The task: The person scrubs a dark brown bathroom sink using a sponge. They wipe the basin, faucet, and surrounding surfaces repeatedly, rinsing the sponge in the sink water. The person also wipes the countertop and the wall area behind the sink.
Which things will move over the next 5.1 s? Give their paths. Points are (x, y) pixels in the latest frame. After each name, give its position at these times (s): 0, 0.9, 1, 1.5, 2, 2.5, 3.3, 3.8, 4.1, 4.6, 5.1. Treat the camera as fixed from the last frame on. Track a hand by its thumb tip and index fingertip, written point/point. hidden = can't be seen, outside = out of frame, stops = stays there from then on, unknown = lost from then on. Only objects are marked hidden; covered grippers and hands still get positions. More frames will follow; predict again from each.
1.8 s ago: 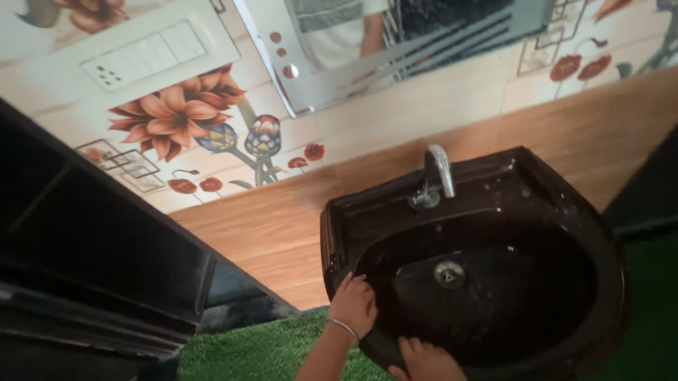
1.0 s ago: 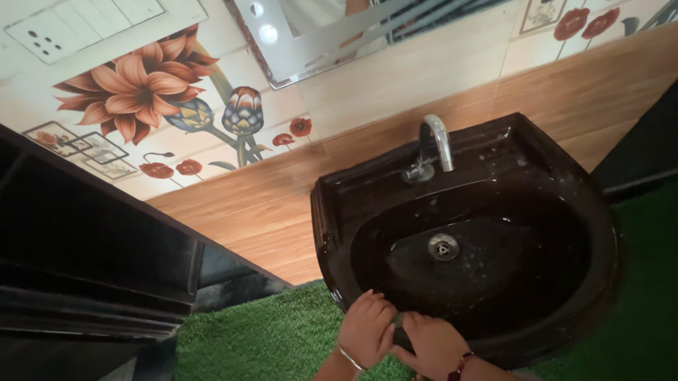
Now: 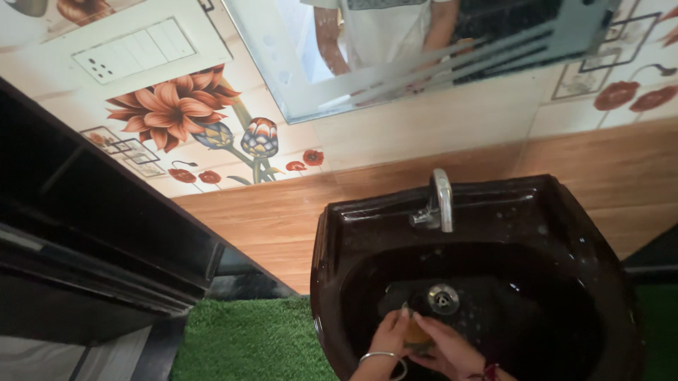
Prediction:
green and orange scrub sponge: (415, 332) (342, 235) (342, 229) (319, 235) (311, 239) (304, 243) hidden hidden (310, 251) (313, 247) (330, 214)
left hand: (404, 309)/(406, 312) (349, 282)/(310, 261) (351, 284)/(310, 264) (342, 280)/(312, 260) (351, 272)/(306, 263) (343, 265)/(297, 260) (332, 269)/(293, 259) (315, 259)/(289, 258) (315, 262)/(297, 259) (318, 257)/(305, 254) (318, 258)/(307, 255)
right hand: (421, 314)/(410, 322) (339, 266)/(336, 240) (339, 262)/(337, 235) (326, 268)/(314, 244) (303, 255)/(312, 256) (309, 250)/(308, 246) (305, 256)/(308, 254) (312, 269)/(312, 265) (315, 250)/(310, 246) (315, 269)/(310, 251) (331, 228)/(333, 218)

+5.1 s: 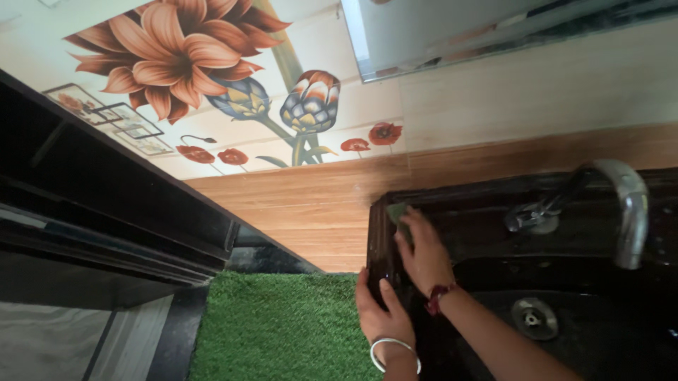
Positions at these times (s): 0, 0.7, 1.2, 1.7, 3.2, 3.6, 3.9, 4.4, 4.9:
green and orange scrub sponge: (398, 214) (398, 216) (400, 289) (376, 318) hidden hidden hidden hidden hidden
left hand: (382, 279)/(362, 269) (388, 279)/(371, 267) (390, 297)/(369, 271) (364, 348)/(363, 320) outside/(389, 346) outside outside/(456, 374) (473, 368)/(472, 349) (474, 368)/(476, 348)
right hand: (399, 235)/(402, 220) (397, 234)/(396, 203) (403, 343)/(404, 297) (382, 370)/(379, 316) outside outside outside outside outside

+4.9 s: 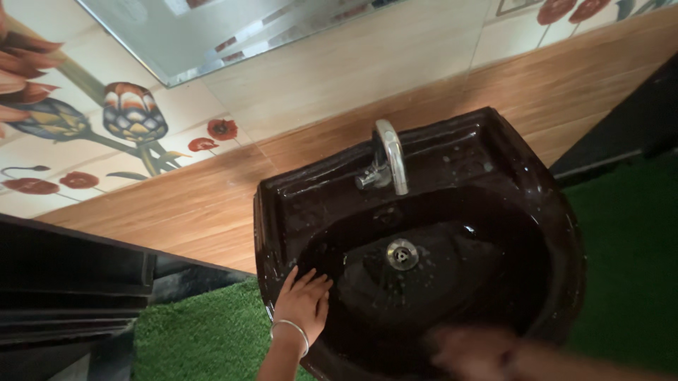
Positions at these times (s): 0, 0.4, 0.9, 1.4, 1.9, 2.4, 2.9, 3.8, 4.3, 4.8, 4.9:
green and orange scrub sponge: hidden hidden hidden (532, 263) (504, 196) (437, 154) (458, 140) (431, 152) (466, 146) (469, 172) (479, 161)
left hand: (325, 294)/(329, 280) (327, 292)/(333, 280) (328, 290)/(333, 280) (327, 296)/(334, 282) (329, 273)/(314, 232) (361, 240)/(330, 187) (370, 234)/(339, 184) (375, 230)/(343, 184) (376, 231)/(345, 185) unknown
right hand: (452, 357)/(448, 339) (464, 327)/(459, 311) (428, 365)/(431, 363) (553, 279)/(538, 269) (529, 218)/(495, 194) (437, 175)/(440, 151) (442, 153)/(464, 132) (425, 169)/(443, 142) (448, 162)/(472, 137) (452, 188)/(472, 161) (465, 175)/(487, 149)

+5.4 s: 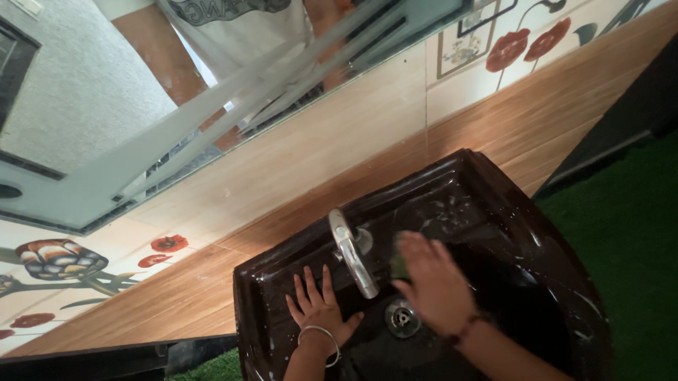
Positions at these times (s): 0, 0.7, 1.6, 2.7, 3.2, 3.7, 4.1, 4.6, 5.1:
green and orange scrub sponge: (402, 258) (364, 247) (364, 242) (378, 319) (366, 338) (379, 341) (379, 346) (382, 348) (370, 333)
left hand: (362, 318)/(322, 267) (361, 319)/(321, 268) (361, 320)/(321, 269) (363, 332)/(339, 303) (358, 330)/(367, 320) (364, 334)/(375, 328) (370, 335)/(377, 331) (363, 330)/(377, 331) (377, 338)/(374, 326)
right hand: (398, 274)/(407, 234) (379, 281)/(376, 242) (364, 266)/(370, 233) (378, 316)/(370, 318) (372, 313)/(365, 327) (381, 318)/(371, 324) (381, 319)/(372, 328) (381, 322)/(373, 330) (378, 312)/(371, 322)

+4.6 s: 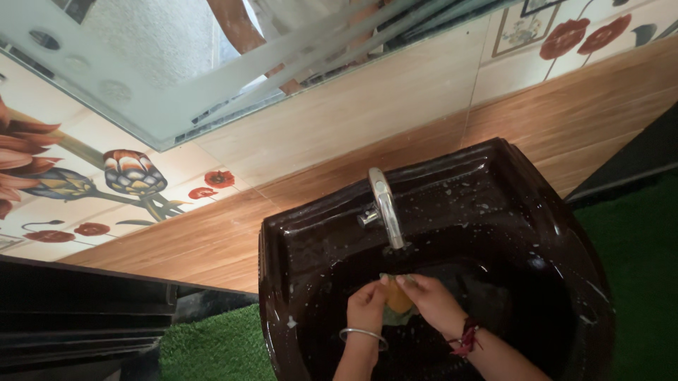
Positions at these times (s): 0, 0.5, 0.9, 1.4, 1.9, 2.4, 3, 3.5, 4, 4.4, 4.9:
green and orange scrub sponge: (398, 300) (390, 284) (336, 257) (312, 234) (343, 231) (301, 232) (319, 215) (333, 202) (303, 225) (320, 228) (364, 257)
left hand: (386, 278)/(396, 285) (398, 286)/(395, 278) (339, 256)/(333, 254) (352, 251)/(321, 227) (382, 256)/(353, 227) (344, 241)/(315, 222) (352, 223)/(362, 203) (338, 235)/(349, 210) (339, 249)/(325, 217) (340, 250)/(316, 218) (361, 255)/(358, 253)
right hand: (401, 277)/(390, 286) (400, 268)/(389, 278) (419, 259)/(414, 257) (441, 261)/(434, 260) (444, 261)/(438, 260) (449, 263)/(443, 263) (455, 269)/(449, 271) (452, 272)/(447, 272) (412, 221)/(409, 211) (433, 208)/(409, 187) (423, 261)/(417, 248)

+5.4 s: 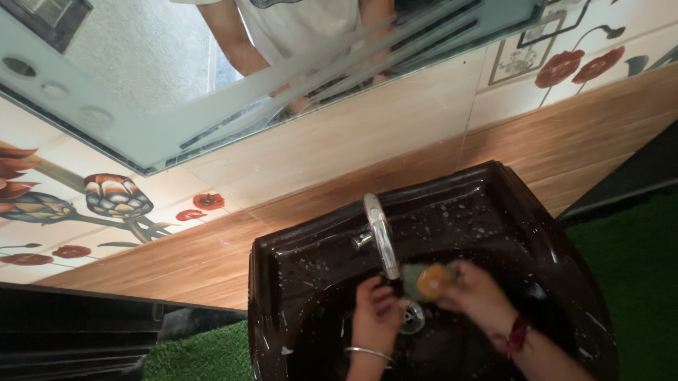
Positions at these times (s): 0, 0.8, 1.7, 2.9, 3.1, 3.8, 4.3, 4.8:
green and orange scrub sponge: (429, 282) hidden (393, 221) (392, 206) (392, 203) (430, 196) (493, 176) (381, 305)
left hand: (404, 303)/(379, 280) (365, 308)/(340, 253) (378, 300)/(348, 248) (377, 295)/(351, 245) (375, 294)/(351, 245) (359, 228)/(386, 203) (318, 259)/(328, 219) (287, 299)/(274, 260)
right hand: (433, 280)/(435, 273) (398, 221)/(389, 215) (404, 223)/(396, 216) (386, 213)/(370, 203) (417, 212)/(396, 200) (448, 213)/(437, 190) (502, 195)/(500, 177) (389, 302)/(382, 295)

